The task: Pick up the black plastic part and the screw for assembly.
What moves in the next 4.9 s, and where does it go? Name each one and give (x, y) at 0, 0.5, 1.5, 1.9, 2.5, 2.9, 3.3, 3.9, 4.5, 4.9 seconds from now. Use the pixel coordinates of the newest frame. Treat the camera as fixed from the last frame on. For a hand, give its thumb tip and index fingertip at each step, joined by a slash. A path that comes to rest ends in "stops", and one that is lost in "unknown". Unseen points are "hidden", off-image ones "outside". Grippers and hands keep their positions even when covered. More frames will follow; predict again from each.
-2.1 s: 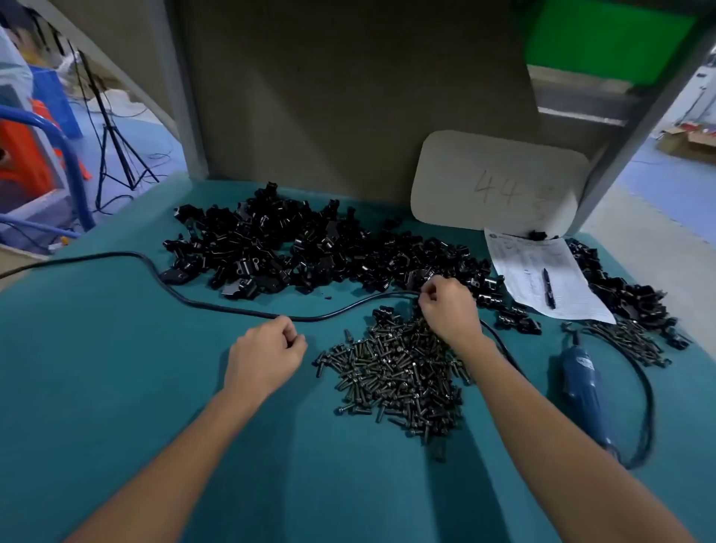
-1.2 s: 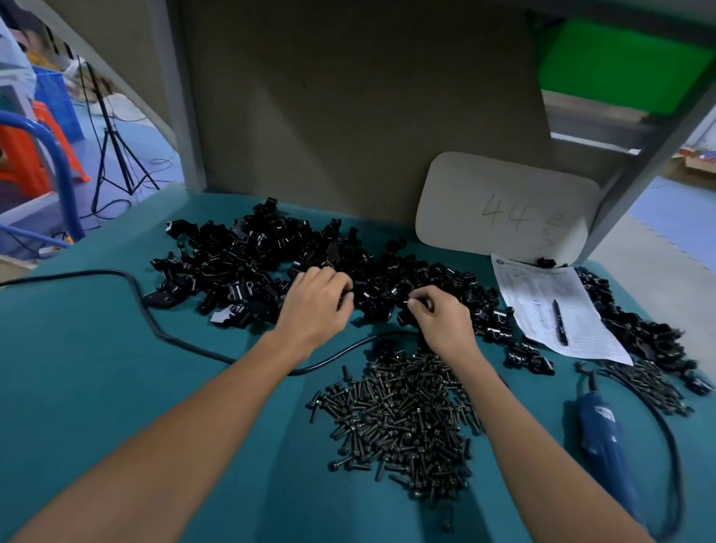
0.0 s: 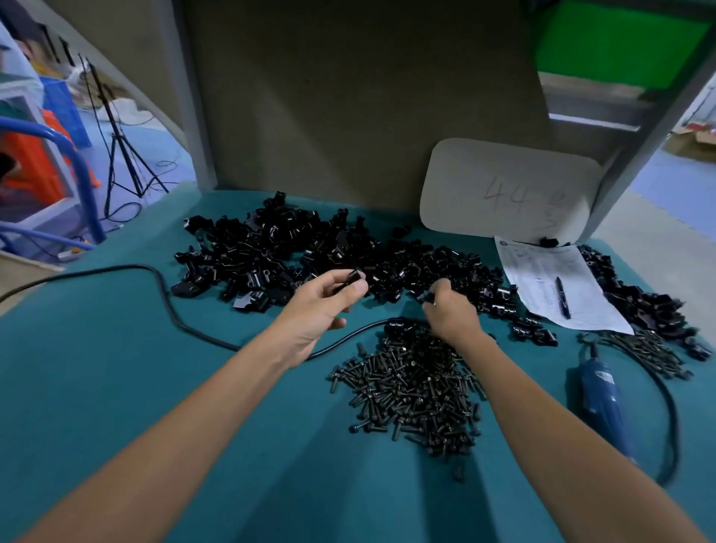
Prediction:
black plastic clamp body: (348, 281) (347, 341) (349, 363) (344, 368) stops
small black plastic clamp piece: (427, 298) (387, 341) (367, 357) (359, 358) stops
left hand: (362, 284)/(365, 277) (362, 343)/(349, 326) (363, 367)/(363, 341) (366, 368)/(364, 346) (364, 366)/(360, 341) (366, 372)/(358, 343) (369, 376)/(360, 343) (368, 377)/(363, 345) (365, 376)/(357, 344) (366, 374)/(357, 343)
right hand: (427, 300)/(437, 290) (391, 345)/(388, 326) (373, 364)/(364, 339) (373, 366)/(359, 346) (373, 361)/(365, 342) (368, 367)/(360, 345) (368, 369)/(361, 350) (369, 372)/(361, 355) (408, 356)/(406, 338) (412, 355)/(412, 352)

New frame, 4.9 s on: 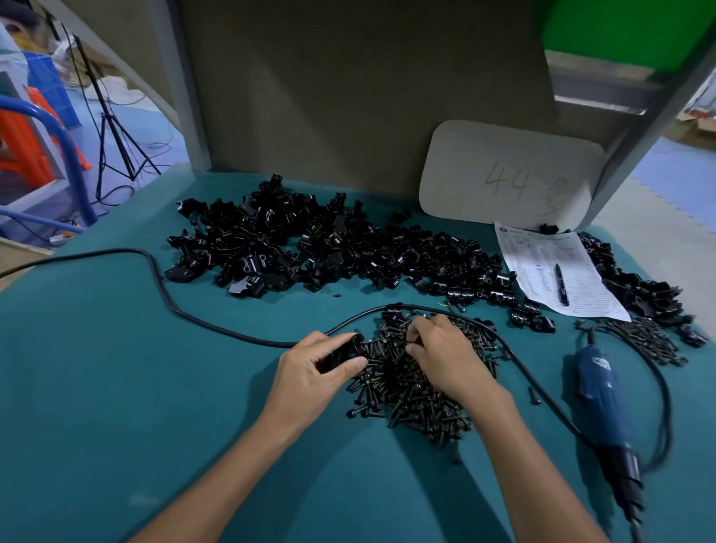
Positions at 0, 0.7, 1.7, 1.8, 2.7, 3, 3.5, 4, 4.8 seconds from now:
right hand: (410, 341)/(411, 338) (375, 343)/(369, 347) (374, 343)/(378, 369) (373, 340)/(380, 374) (578, 420)/(635, 406) (571, 395)/(598, 380) (372, 351)/(364, 343) (368, 352)/(366, 357) (369, 343)/(367, 359)

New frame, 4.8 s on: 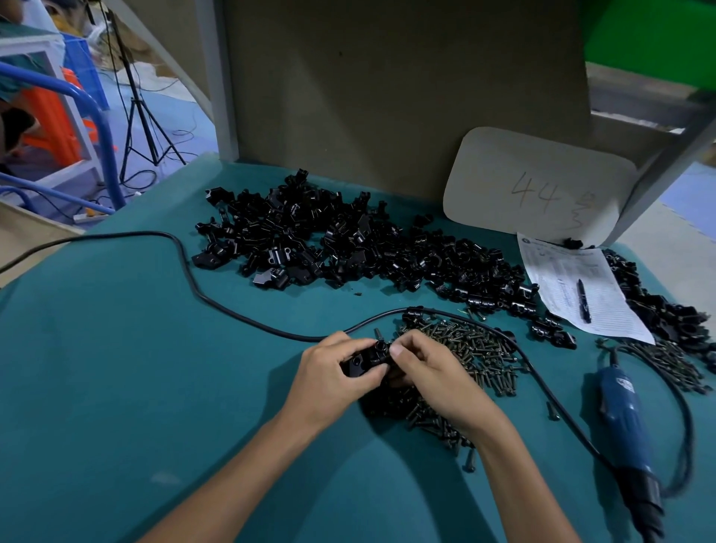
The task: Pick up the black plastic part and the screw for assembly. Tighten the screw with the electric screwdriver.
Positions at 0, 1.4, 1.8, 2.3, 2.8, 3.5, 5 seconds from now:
dark metal screw: (389, 349) (388, 352) (387, 350) (393, 367) (395, 364) (391, 367) (390, 371)
blue corded electric screwdriver: (629, 439) (626, 437) (644, 438) (507, 354) (499, 350) (498, 349) (497, 357)
left hand: (385, 364)/(379, 339) (390, 362)/(377, 331) (390, 360)/(374, 330) (391, 369)/(382, 338) (393, 373)/(383, 341) stops
right hand: (392, 344)/(389, 360) (580, 424)/(640, 407) (620, 412)/(627, 428) (532, 332)/(503, 335) (529, 330)/(504, 333) (537, 338)/(500, 332) (532, 345)/(500, 338)

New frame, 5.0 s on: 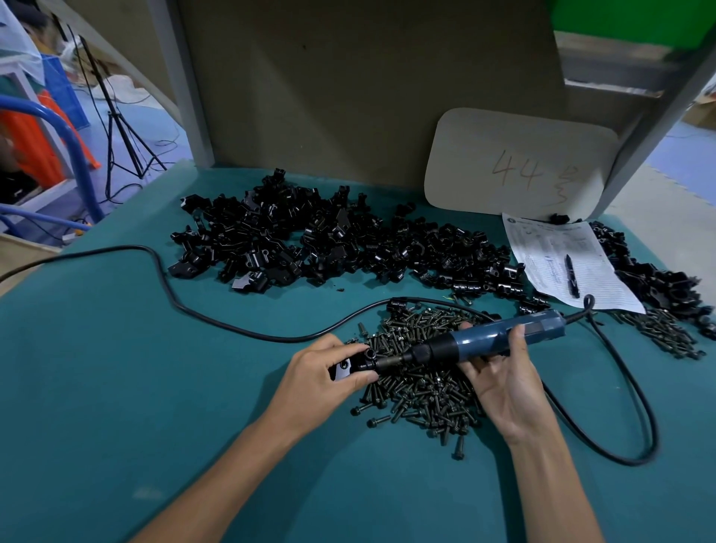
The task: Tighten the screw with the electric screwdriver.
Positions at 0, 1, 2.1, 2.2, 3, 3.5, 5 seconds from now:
black plastic clamp body: (349, 365) (345, 362) (316, 333) (321, 335) (334, 345) (350, 347) (354, 354)
small black plastic clamp piece: (367, 359) (363, 356) (326, 328) (331, 329) (346, 335) (360, 342) (364, 350)
dark metal screw: hidden hidden hidden hidden (432, 332) (368, 338) (369, 347)
blue corded electric screwdriver: (477, 341) (478, 339) (555, 404) stops
left hand: (374, 371)/(365, 336) (372, 367)/(361, 337) (350, 340)/(317, 319) (349, 339)/(331, 324) (351, 338)/(356, 340) (361, 350)/(357, 347) (368, 358)/(361, 354)
right hand: (515, 326)/(484, 322) (516, 325)/(489, 318) (433, 359)/(425, 337) (433, 354)/(423, 337) (430, 332)/(432, 336) (375, 334)/(367, 328) (375, 345)/(363, 336)

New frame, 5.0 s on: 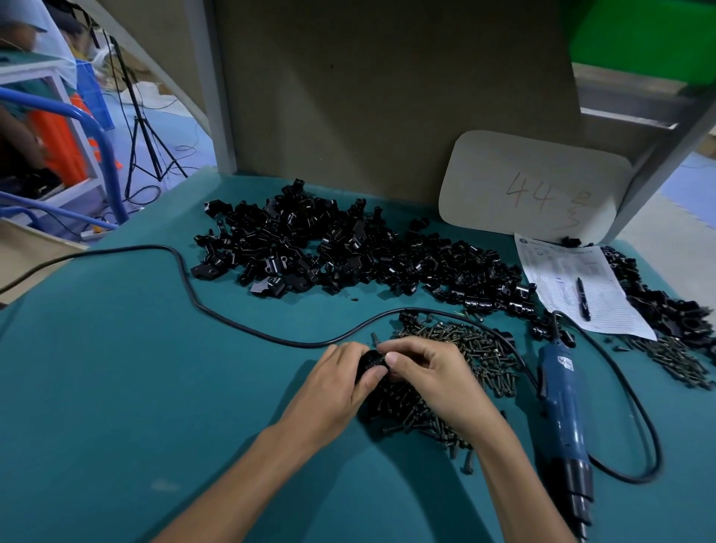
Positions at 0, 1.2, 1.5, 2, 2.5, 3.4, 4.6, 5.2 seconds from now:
black plastic clamp body: (368, 363) (371, 371) (369, 371) (373, 377) (373, 391) (370, 391) (355, 372) (357, 374)
small black plastic clamp piece: (378, 359) (379, 366) (376, 365) (381, 373) (383, 388) (379, 389) (362, 371) (363, 372)
dark metal screw: (384, 356) (381, 356) (383, 368) (389, 377) (393, 395) (386, 388) (369, 371) (370, 373)
blue corded electric screwdriver: (566, 425) (566, 425) (566, 425) (567, 395) (502, 372) (498, 368) (488, 377) (487, 378)
left hand: (383, 367)/(374, 363) (383, 376)/(370, 374) (384, 374)/(369, 374) (398, 387)/(371, 374) (387, 405)/(367, 386) (386, 398)/(363, 389) (366, 385)/(346, 368) (367, 384)/(346, 367)
right hand: (389, 355)/(378, 346) (379, 354)/(397, 387) (490, 357)/(491, 361) (541, 372)/(543, 369) (547, 331)/(520, 347) (530, 341)/(505, 344) (519, 367)/(481, 349) (518, 367)/(482, 352)

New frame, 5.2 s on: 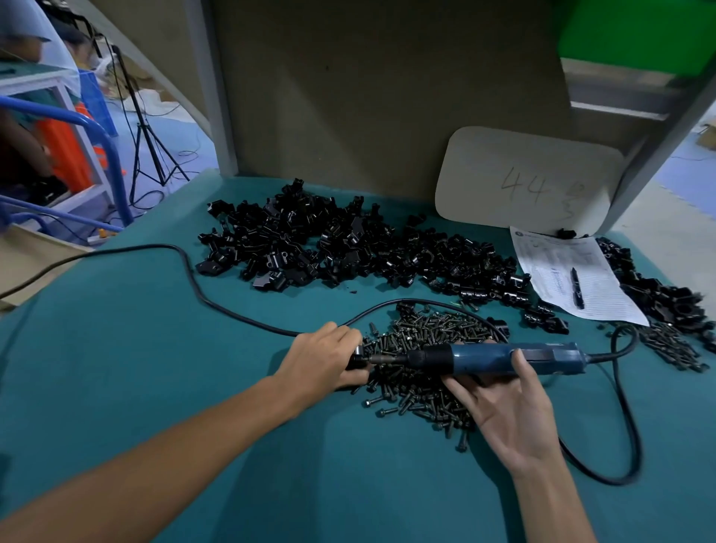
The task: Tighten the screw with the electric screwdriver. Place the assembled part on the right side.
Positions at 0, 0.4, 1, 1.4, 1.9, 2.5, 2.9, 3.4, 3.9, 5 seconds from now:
black plastic clamp body: (356, 360) (355, 360) (355, 360) (353, 360) (353, 360) (359, 336) (442, 334) outside outside hidden
small black plastic clamp piece: (361, 358) (361, 359) (361, 358) (360, 358) (359, 358) (365, 332) (452, 335) outside hidden hidden
blue corded electric screwdriver: (478, 358) (476, 358) (475, 358) (473, 358) (475, 356) (536, 418) stops
left hand: (366, 370)/(346, 354) (365, 372)/(346, 353) (365, 366)/(346, 354) (366, 368)/(348, 354) (365, 366)/(347, 356) (381, 345)/(358, 333) (429, 350)/(442, 309) (389, 295)/(373, 281) (356, 293)/(346, 291) (322, 231)/(324, 237)
right hand: (506, 347)/(475, 337) (504, 345)/(474, 336) (503, 344)/(474, 336) (503, 348)/(475, 338) (513, 344)/(477, 337) (511, 400)/(541, 400) (423, 340)/(425, 310) outside outside (481, 297)/(468, 288)

